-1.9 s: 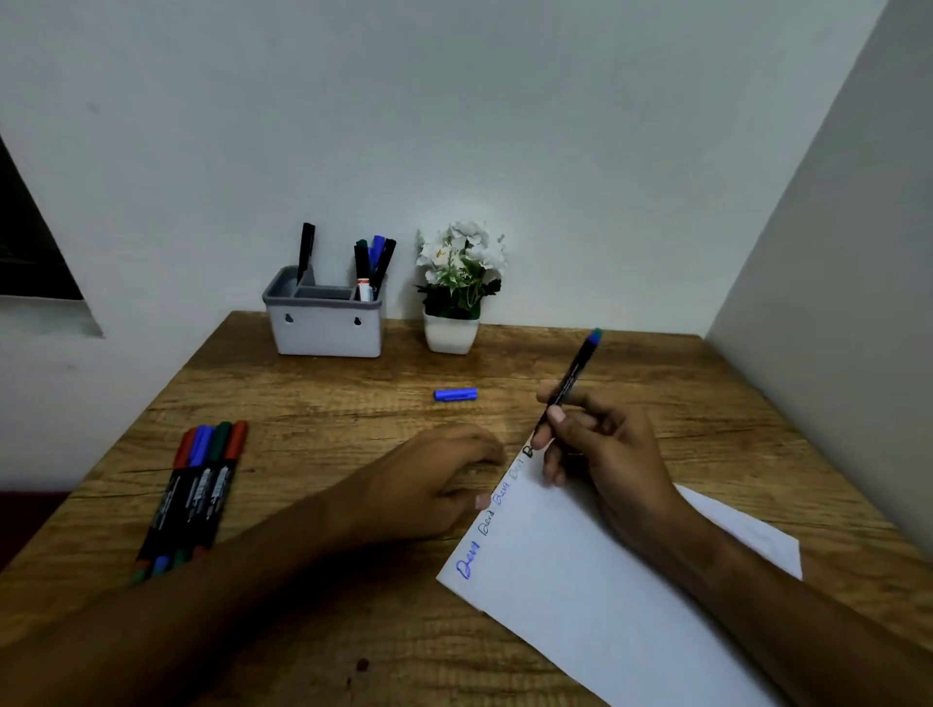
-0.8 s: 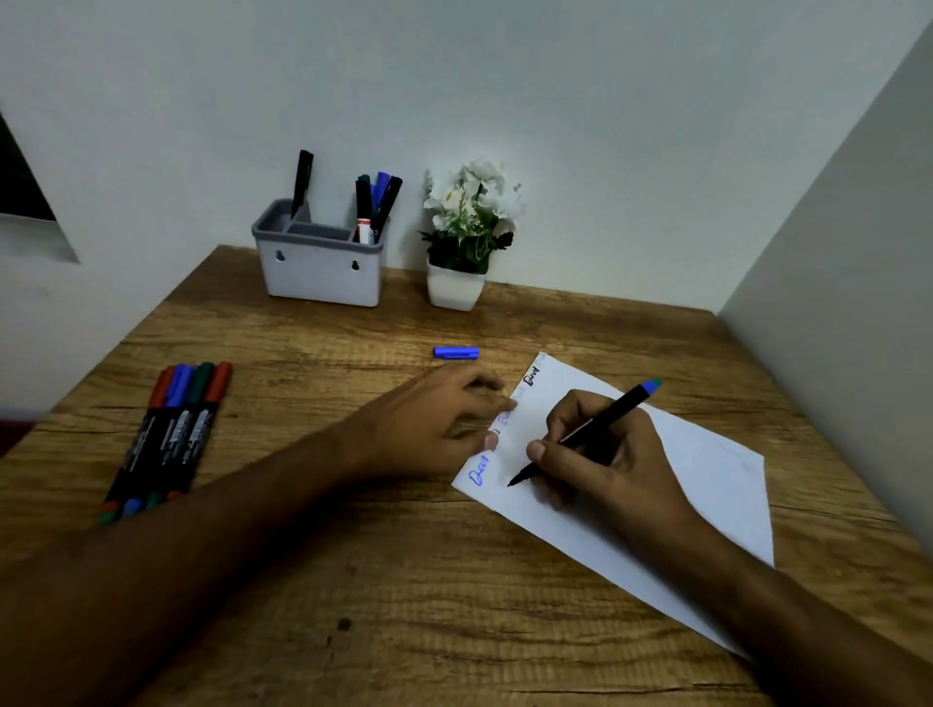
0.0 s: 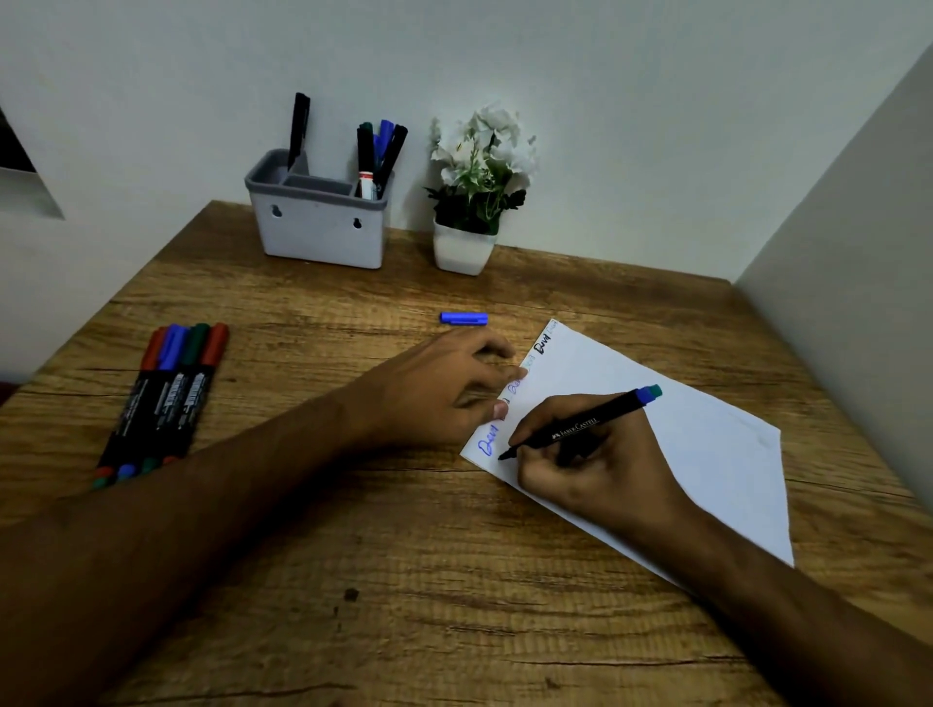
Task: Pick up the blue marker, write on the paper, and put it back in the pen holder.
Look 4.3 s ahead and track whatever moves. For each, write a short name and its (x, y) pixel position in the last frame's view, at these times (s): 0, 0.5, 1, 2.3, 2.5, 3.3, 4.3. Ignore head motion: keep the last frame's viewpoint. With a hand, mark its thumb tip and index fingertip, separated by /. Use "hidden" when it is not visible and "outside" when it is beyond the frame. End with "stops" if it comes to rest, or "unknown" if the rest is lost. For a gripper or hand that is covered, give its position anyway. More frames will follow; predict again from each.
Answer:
blue marker: (582, 423) (585, 424) (585, 413) (596, 398) (593, 392) (578, 286) (558, 313)
blue marker cap: (464, 318) (464, 318) (464, 318) (464, 318) (464, 318) (480, 312) (489, 304)
left hand: (507, 407)/(524, 374) (506, 407)/(523, 373) (505, 406)/(524, 374) (505, 405)/(524, 374) (508, 403)/(524, 365) (485, 314)/(496, 313) (484, 298)/(488, 301)
right hand: (519, 453)/(509, 444) (522, 454)/(514, 449) (525, 439)/(512, 438) (540, 429)/(528, 430) (543, 419)/(529, 421) (533, 305)/(524, 304) (510, 308)/(516, 300)

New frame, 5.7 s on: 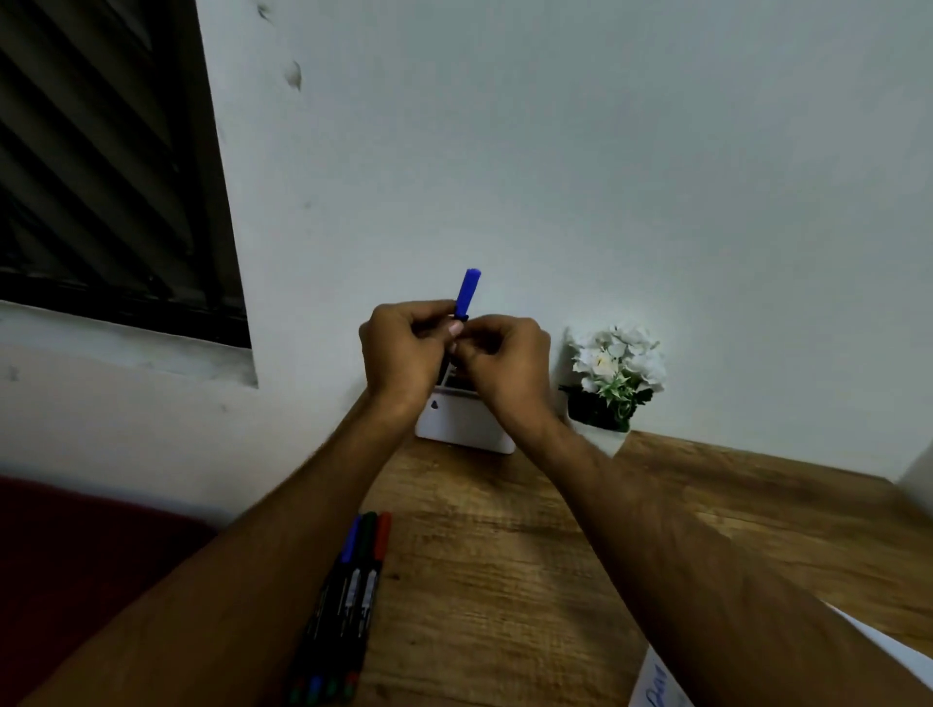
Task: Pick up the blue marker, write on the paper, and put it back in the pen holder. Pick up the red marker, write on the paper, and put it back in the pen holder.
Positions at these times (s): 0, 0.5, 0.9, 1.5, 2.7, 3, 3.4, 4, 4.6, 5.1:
blue marker: (456, 324) (445, 351) (439, 344) stops
red marker: (367, 601) (367, 601) (367, 601) (368, 610) (642, 574) (692, 573) (752, 598) (814, 652) (810, 678) (807, 683)
red marker cap: hidden hidden hidden hidden (522, 432) (612, 508) (622, 516) (604, 502) stops
left hand: (457, 324)/(451, 301) (436, 345)/(429, 334) (431, 394)/(426, 379) (413, 534)/(412, 506) (523, 412)/(524, 415) (624, 519)/(610, 504) (611, 543)/(626, 519) (649, 652)/(675, 594) (655, 655)/(681, 600) (655, 658)/(681, 598)
right hand: (460, 338)/(452, 334) (460, 352)/(461, 347) (452, 411)/(451, 401) (435, 510)/(435, 500) (613, 537)/(602, 558) (653, 530)/(643, 550) (716, 549)/(700, 512) (737, 645)/(742, 642) (719, 681)/(712, 676) (715, 679)/(706, 676)

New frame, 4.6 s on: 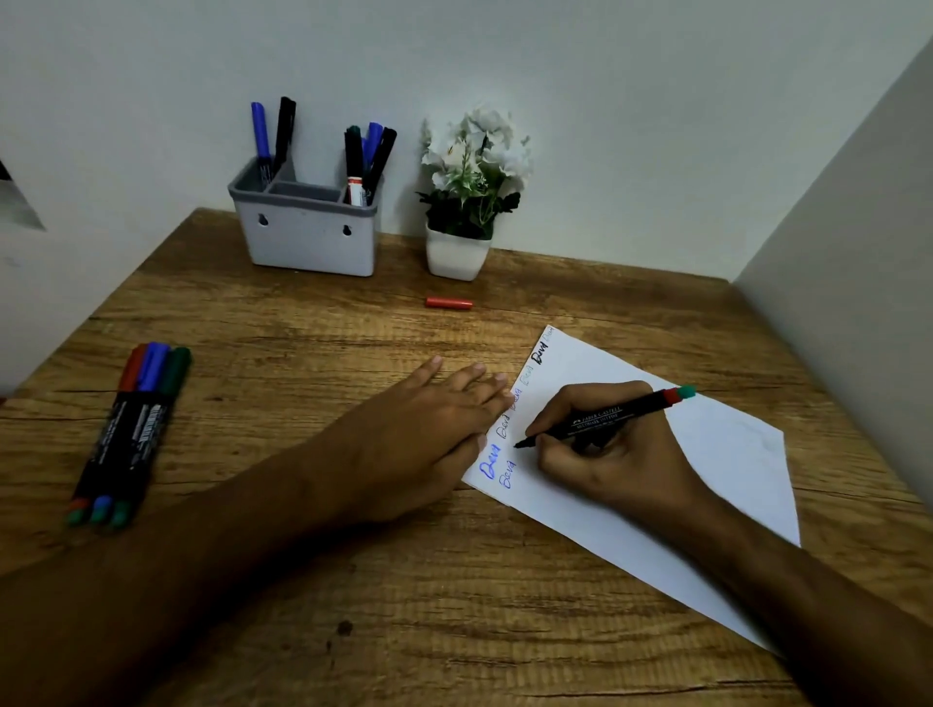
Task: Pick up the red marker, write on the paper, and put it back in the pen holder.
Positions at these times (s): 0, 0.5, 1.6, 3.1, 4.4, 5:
red marker: (605, 417) (602, 422) (605, 411) (627, 338) (588, 279) (520, 284)
red marker cap: (449, 303) (449, 303) (449, 303) (449, 303) (455, 262) (459, 272)
left hand: (485, 429)/(520, 384) (486, 431)/(520, 382) (487, 433)/(518, 383) (484, 378)/(511, 342) (446, 253)/(444, 247) (450, 268)/(449, 267)
right hand: (540, 440)/(532, 437) (536, 440)/(528, 438) (541, 430)/(534, 433) (557, 342)/(548, 354) (535, 262)/(515, 262) (475, 268)/(490, 270)

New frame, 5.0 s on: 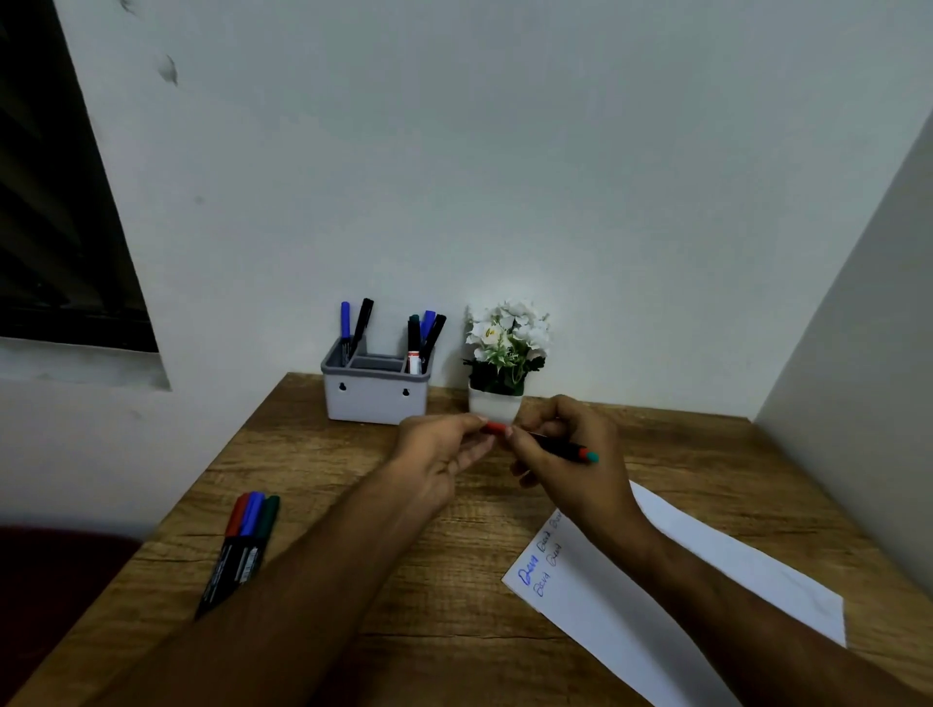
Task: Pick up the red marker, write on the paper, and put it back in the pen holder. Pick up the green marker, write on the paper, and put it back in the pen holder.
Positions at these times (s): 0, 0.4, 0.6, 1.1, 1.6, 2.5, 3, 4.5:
red marker: (547, 443) (533, 415) (471, 399) (360, 310) (349, 329) stops
green marker: (255, 547) (255, 547) (255, 547) (255, 547) (255, 547) (244, 575) (293, 541) (601, 519)
left hand: (489, 424)/(488, 422) (480, 398)/(478, 393) (441, 384)/(431, 370) (359, 311)/(351, 293) (351, 330)/(341, 319) (297, 521)/(302, 478) (350, 466)/(365, 436) (533, 473)/(530, 446)
right hand: (510, 428)/(522, 429) (493, 397)/(507, 410) (446, 403)/(451, 386) (362, 334)/(358, 326) (366, 335)/(360, 323) (345, 457)/(338, 443) (356, 472)/(358, 476) (594, 497)/(570, 466)

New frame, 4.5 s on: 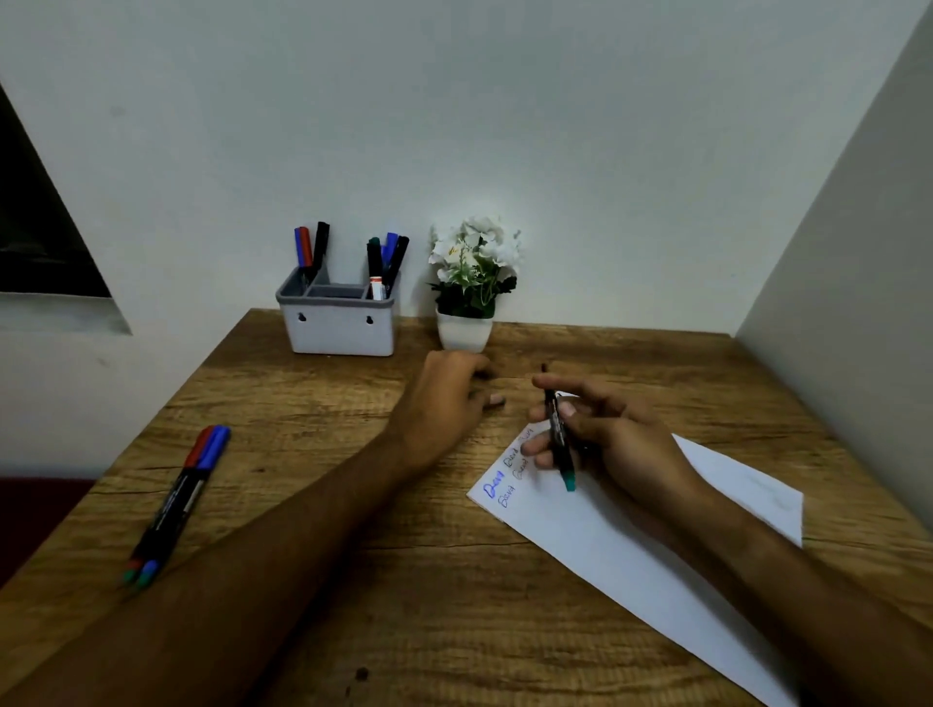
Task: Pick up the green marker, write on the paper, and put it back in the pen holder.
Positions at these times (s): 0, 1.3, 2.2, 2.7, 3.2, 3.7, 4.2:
green marker: (558, 429) (584, 439) (559, 437) (563, 433) (563, 433) (563, 434) (575, 428)
left hand: (502, 394)/(498, 368) (488, 467)/(520, 430) stops
right hand: (560, 412)/(535, 383) (550, 456)/(543, 449) (541, 466)/(530, 467) (547, 462)/(538, 463) (550, 457)/(539, 460) (552, 452)/(541, 456) (564, 444)/(552, 448)

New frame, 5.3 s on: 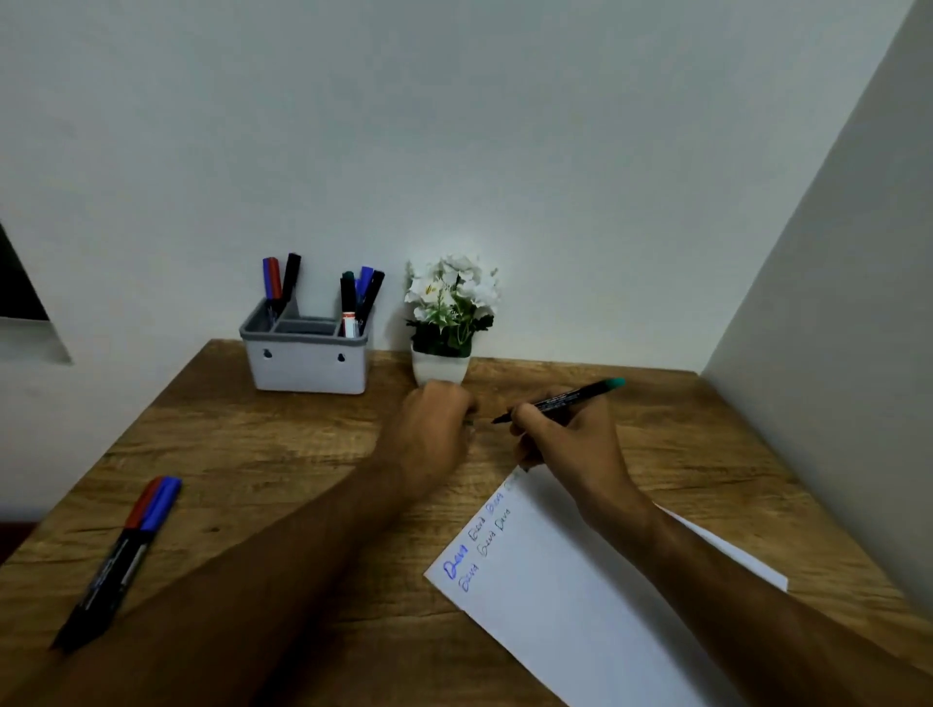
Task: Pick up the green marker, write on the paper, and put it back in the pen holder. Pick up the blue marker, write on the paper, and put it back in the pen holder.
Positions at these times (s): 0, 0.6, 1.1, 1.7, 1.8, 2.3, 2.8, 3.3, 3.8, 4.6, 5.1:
green marker: (560, 401) (543, 427) (522, 418) (397, 373) (373, 355) (272, 259) (278, 293) stops
blue marker: (127, 561) (127, 561) (127, 561) (127, 561) (127, 561) (127, 561) (127, 561) (127, 561) (97, 597) (304, 451) (452, 442)
left hand: (472, 421)/(478, 415) (454, 409)/(453, 411) (462, 409)/(466, 406) (372, 348)/(345, 310) (352, 332)/(324, 290) (266, 259)/(258, 240) (270, 278)/(261, 267) (230, 377)/(216, 359) (207, 499)/(193, 461) (310, 381)/(299, 365) (413, 378)/(431, 376)
right hand: (524, 415)/(516, 421) (506, 417)/(492, 410) (483, 412)/(494, 416) (404, 382)/(396, 354) (379, 373)/(376, 347) (277, 273)/(268, 266) (282, 288)/(292, 280) (267, 373)/(265, 356) (258, 429)/(264, 410) (310, 426)/(312, 435) (444, 418)/(427, 437)

